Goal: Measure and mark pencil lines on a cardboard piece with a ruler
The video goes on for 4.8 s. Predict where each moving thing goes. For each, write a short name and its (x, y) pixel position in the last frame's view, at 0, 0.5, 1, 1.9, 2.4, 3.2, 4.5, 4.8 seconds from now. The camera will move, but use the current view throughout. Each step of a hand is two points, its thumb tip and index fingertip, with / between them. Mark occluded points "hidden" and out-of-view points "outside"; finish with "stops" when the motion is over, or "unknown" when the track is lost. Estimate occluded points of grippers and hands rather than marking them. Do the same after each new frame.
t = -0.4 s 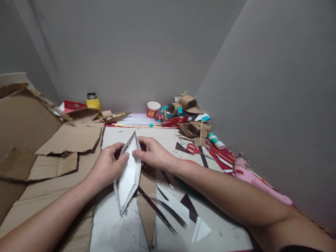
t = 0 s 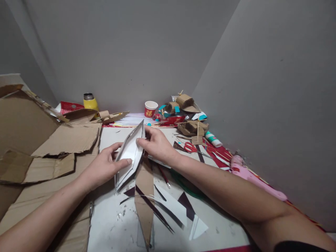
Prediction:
paper boat hull, white inside and dark outside: (130, 157) (130, 156) (130, 157) (129, 161) (128, 162) (124, 167) (128, 177) (128, 177)
white leaf-shaped paper insert: (130, 155) (130, 154) (130, 156) (129, 159) (128, 160) (123, 166) (128, 175) (128, 175)
left hand: (132, 160)/(131, 146) (128, 164)/(133, 147) (126, 165)/(134, 150) (130, 162)/(135, 152) (131, 159)/(133, 153) (131, 153)/(130, 147) (131, 160)/(132, 152) (132, 160)/(133, 152)
right hand: (139, 140)/(132, 135) (139, 141)/(134, 136) (137, 142)/(132, 135) (133, 145)/(129, 138) (133, 143)/(130, 138) (128, 143)/(126, 137) (128, 150)/(124, 147) (128, 149)/(125, 148)

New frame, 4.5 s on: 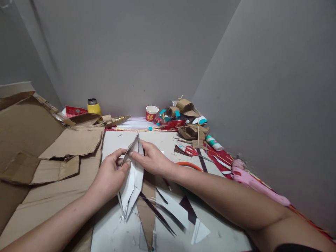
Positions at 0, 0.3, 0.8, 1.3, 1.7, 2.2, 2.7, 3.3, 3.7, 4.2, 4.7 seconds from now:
paper boat hull, white inside and dark outside: (131, 178) (131, 179) (130, 178) (129, 175) (128, 173) (123, 168) (120, 172) (125, 175) stops
white leaf-shaped paper insert: (131, 177) (131, 177) (130, 176) (128, 175) (127, 173) (123, 168) (120, 170) (130, 160) stops
left hand: (134, 162)/(134, 155) (134, 162)/(135, 155) (135, 162)/(134, 154) (133, 161)/(133, 153) (132, 159)/(130, 152) (126, 155)/(123, 148) (126, 158)/(126, 152) (133, 165)/(132, 164) (133, 166)/(132, 166) (131, 165)/(130, 161) (133, 162)/(132, 165)
right hand: (130, 152)/(127, 150) (130, 152)/(128, 151) (132, 154)/(128, 152) (134, 156)/(129, 151) (132, 157)/(128, 147) (131, 161)/(126, 139) (126, 188)/(123, 187) (122, 202)/(120, 199) (121, 195)/(124, 197) (121, 194)/(122, 195) (123, 194)/(123, 198)

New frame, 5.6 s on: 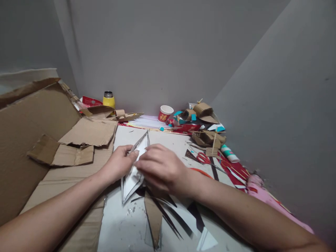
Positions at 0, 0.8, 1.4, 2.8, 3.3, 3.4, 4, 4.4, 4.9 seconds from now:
paper boat hull, white inside and dark outside: (133, 170) (138, 172) (146, 185) (143, 189) (135, 161) (135, 161) (134, 157) stops
white leaf-shaped paper insert: (133, 170) (138, 171) (145, 182) (142, 187) (135, 160) (135, 160) (135, 156) stops
left hand: (143, 152)/(144, 157) (142, 153)/(145, 150) (146, 145)/(142, 141) (144, 159)/(146, 151) (133, 142)/(130, 135) (133, 142)/(131, 135) (131, 139)/(130, 134) (134, 139)/(132, 134) (138, 143)/(133, 135)
right hand: (143, 169)/(137, 169) (146, 151)/(139, 146) (145, 160)/(138, 155) (144, 163)/(140, 157) (141, 167)/(135, 154) (141, 168)/(135, 154) (144, 168)/(134, 160) (145, 166)/(135, 160) (144, 164)/(135, 159)

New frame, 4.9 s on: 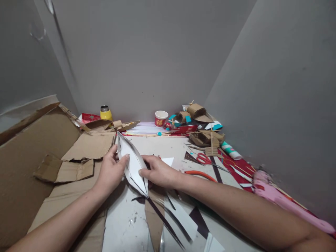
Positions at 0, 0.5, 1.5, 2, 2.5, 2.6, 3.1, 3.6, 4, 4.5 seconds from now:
paper boat hull, white inside and dark outside: (133, 165) (132, 167) (124, 160) (127, 164) (128, 167) (128, 168) (129, 174) (130, 176) (128, 173) (127, 169)
white leaf-shaped paper insert: (133, 165) (133, 167) (124, 158) (127, 163) (128, 166) (128, 167) (129, 173) (130, 176) (128, 172) (127, 168)
brown leaf-shaped cardboard piece: (155, 213) (155, 213) (155, 213) (155, 210) (155, 155) (155, 152) (156, 158) (159, 181) (156, 165) (151, 147)
left hand: (132, 154)/(128, 145) (131, 155)/(127, 147) (124, 152)/(121, 145) (127, 156)/(125, 147) unknown
right hand: (142, 172)/(133, 168) (141, 174)/(131, 170) (150, 167)/(143, 151) (162, 180)/(161, 174) (164, 140)/(165, 137) (166, 133)/(166, 127) (159, 131)/(161, 133) (151, 146)/(149, 148) (154, 138)/(155, 141) (160, 130)/(163, 133)

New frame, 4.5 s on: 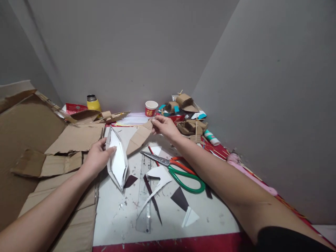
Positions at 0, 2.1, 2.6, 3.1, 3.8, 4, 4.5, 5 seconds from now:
paper boat hull, white inside and dark outside: (117, 159) (120, 165) (120, 163) (120, 166) (121, 171) (119, 167) (122, 166) (126, 166)
white leaf-shaped paper insert: (117, 158) (119, 164) (119, 163) (120, 165) (121, 170) (119, 166) (121, 165) (126, 166)
curved white and dark paper offcut: (160, 178) (160, 178) (160, 178) (163, 182) (176, 179) (165, 144) (152, 141) (152, 141)
left hand: (118, 148)/(116, 140) (119, 151)/(118, 142) (120, 152)/(120, 145) (121, 152)/(120, 146) (121, 154)/(122, 150) (121, 150)/(122, 147) (123, 149)/(121, 146) (125, 149)/(126, 145)

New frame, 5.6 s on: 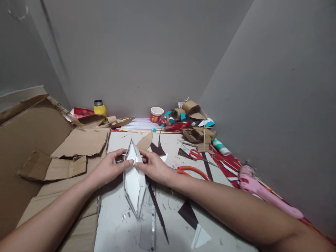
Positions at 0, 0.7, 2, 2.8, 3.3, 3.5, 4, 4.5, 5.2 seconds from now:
paper boat hull, white inside and dark outside: (134, 179) (134, 178) (131, 182) (140, 176) (136, 177) (133, 176) (131, 171) (148, 165) (146, 167)
white leaf-shaped paper insert: (133, 178) (131, 177) (130, 180) (140, 173) (137, 176) (142, 148) (166, 169) (166, 169) hidden
left hand: (134, 160)/(134, 153) (134, 163)/(135, 154) (132, 162)/(132, 156) (139, 164)/(132, 145) (134, 158)/(131, 145) (132, 157)/(134, 147) (130, 157)/(132, 145) (128, 146)/(128, 139) (64, 202)/(59, 198)
right hand: (135, 166)/(127, 156) (137, 164)/(130, 153) (136, 166)/(132, 158) (136, 165)/(136, 148) (137, 154)/(140, 156) (150, 137)/(153, 139) (143, 150)/(140, 149) (148, 153)/(149, 156) (145, 156)/(148, 158)

